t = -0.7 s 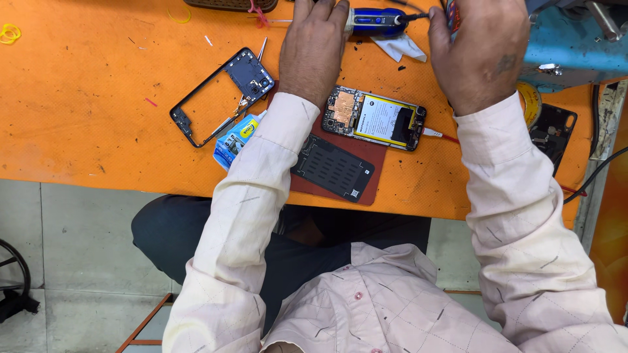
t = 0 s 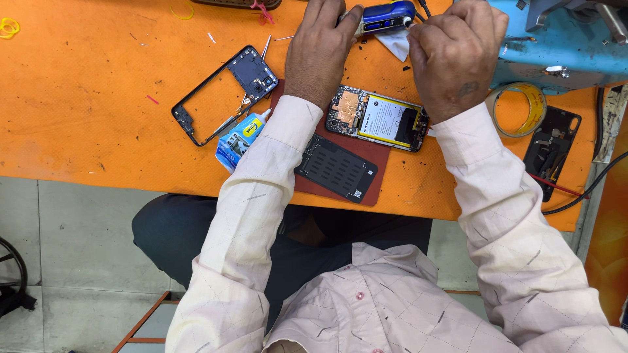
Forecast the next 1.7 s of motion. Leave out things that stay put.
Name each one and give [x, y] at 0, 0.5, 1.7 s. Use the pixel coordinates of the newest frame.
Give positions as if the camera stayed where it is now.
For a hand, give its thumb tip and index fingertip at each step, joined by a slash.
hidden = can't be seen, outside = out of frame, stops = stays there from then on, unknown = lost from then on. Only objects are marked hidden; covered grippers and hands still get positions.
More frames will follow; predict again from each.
left hand: [349, 33]/[353, 6] [350, 39]/[354, 5] [323, 100]/[317, 49]
right hand: [420, 40]/[418, 35] [420, 66]/[430, 32] [436, 144]/[450, 129]

